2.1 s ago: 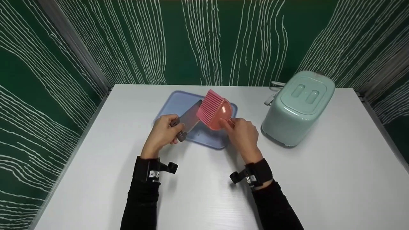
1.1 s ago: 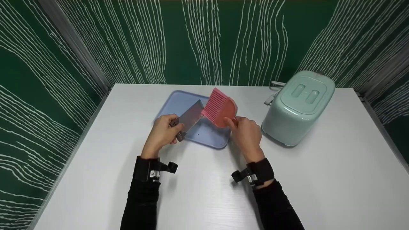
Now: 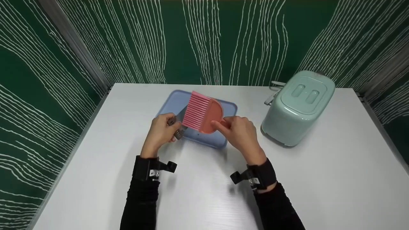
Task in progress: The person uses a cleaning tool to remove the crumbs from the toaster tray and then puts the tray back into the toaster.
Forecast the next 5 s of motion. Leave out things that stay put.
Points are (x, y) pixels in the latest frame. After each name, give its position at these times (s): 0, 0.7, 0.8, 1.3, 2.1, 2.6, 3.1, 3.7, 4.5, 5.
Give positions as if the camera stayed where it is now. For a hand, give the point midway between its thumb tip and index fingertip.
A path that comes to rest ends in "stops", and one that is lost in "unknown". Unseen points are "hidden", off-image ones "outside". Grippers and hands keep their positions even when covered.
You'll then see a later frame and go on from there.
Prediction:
gray metal crumb tray: (181, 118) (185, 117) (185, 117) (187, 117) (189, 118) stops
pink and orange hand brush: (208, 116) (213, 118) (215, 117) (218, 114) (223, 112) (226, 111) (226, 108) (225, 110) (228, 109) (223, 113)
right hand: (229, 126) (232, 128) (233, 127) (235, 127) (239, 125) (242, 123) (242, 121) (241, 123) (244, 122) (240, 125)

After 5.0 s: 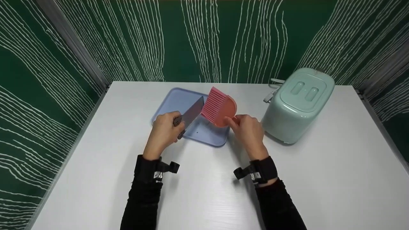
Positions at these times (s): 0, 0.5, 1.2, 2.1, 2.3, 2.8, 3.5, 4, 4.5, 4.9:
gray metal crumb tray: (190, 114) (188, 112) (187, 106) (194, 106) (195, 107) (195, 107) (195, 109) stops
pink and orange hand brush: (222, 111) (222, 113) (212, 131) (208, 137) (209, 136) (212, 130) (216, 125) stops
right hand: (239, 123) (240, 124) (234, 137) (228, 143) (228, 142) (231, 138) (236, 133) stops

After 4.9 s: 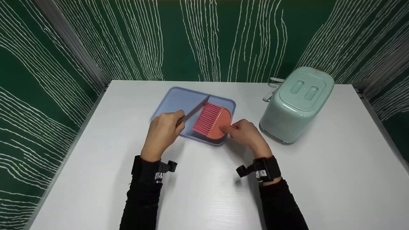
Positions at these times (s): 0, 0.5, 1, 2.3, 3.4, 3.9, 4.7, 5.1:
pink and orange hand brush: (217, 122) (218, 123) (215, 121) (218, 119) (216, 123) (218, 122) (220, 120) (226, 117)
right hand: (237, 131) (236, 132) (234, 131) (238, 129) (235, 131) (237, 131) (239, 129) (244, 127)

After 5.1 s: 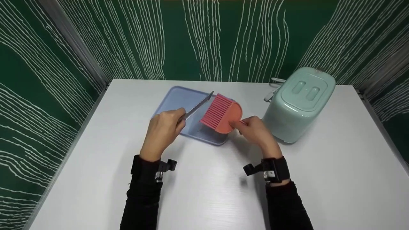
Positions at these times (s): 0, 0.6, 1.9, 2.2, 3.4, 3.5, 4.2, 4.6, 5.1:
gray metal crumb tray: (196, 107) (197, 107) (197, 105) (197, 105) (200, 106) (201, 106) (203, 107) (209, 110) (223, 119)
pink and orange hand brush: (227, 116) (242, 126) (251, 149) (250, 152) (249, 153) (250, 154) stops
left hand: (190, 119) (190, 120) (191, 117) (192, 117) (196, 118) (196, 118) (199, 119) (205, 122) (218, 128)
right hand: (246, 127) (261, 136) (273, 157) (270, 158) (268, 159) (268, 159) (272, 153) (282, 140) (300, 121)

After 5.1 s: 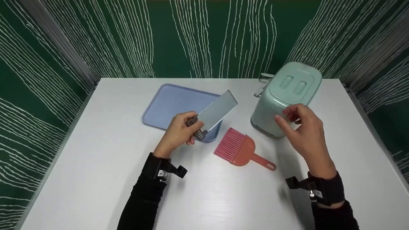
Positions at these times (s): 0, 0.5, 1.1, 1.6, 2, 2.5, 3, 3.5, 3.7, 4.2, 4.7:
gray metal crumb tray: (213, 114) (226, 123) (238, 137) (245, 144) (248, 144) (251, 144) (255, 144) (256, 143) (257, 143) (259, 142) (260, 140)
left hand: (208, 124) (222, 131) (235, 145) (243, 152) (247, 152) (252, 152) (258, 150) (261, 149) (261, 147) (262, 153) (259, 150)
right hand: (288, 114) (293, 105) (291, 103) stops

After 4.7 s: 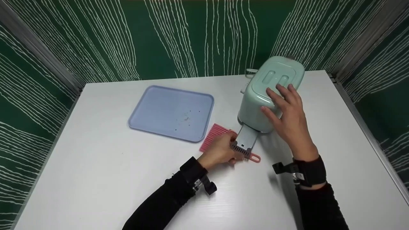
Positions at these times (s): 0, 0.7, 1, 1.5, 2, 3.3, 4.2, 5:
gray metal crumb tray: (247, 137) (247, 135) (247, 134) (247, 134) (248, 133) (251, 131) stops
left hand: (247, 147) (249, 145) (249, 144) (251, 139) (253, 136) (255, 132) stops

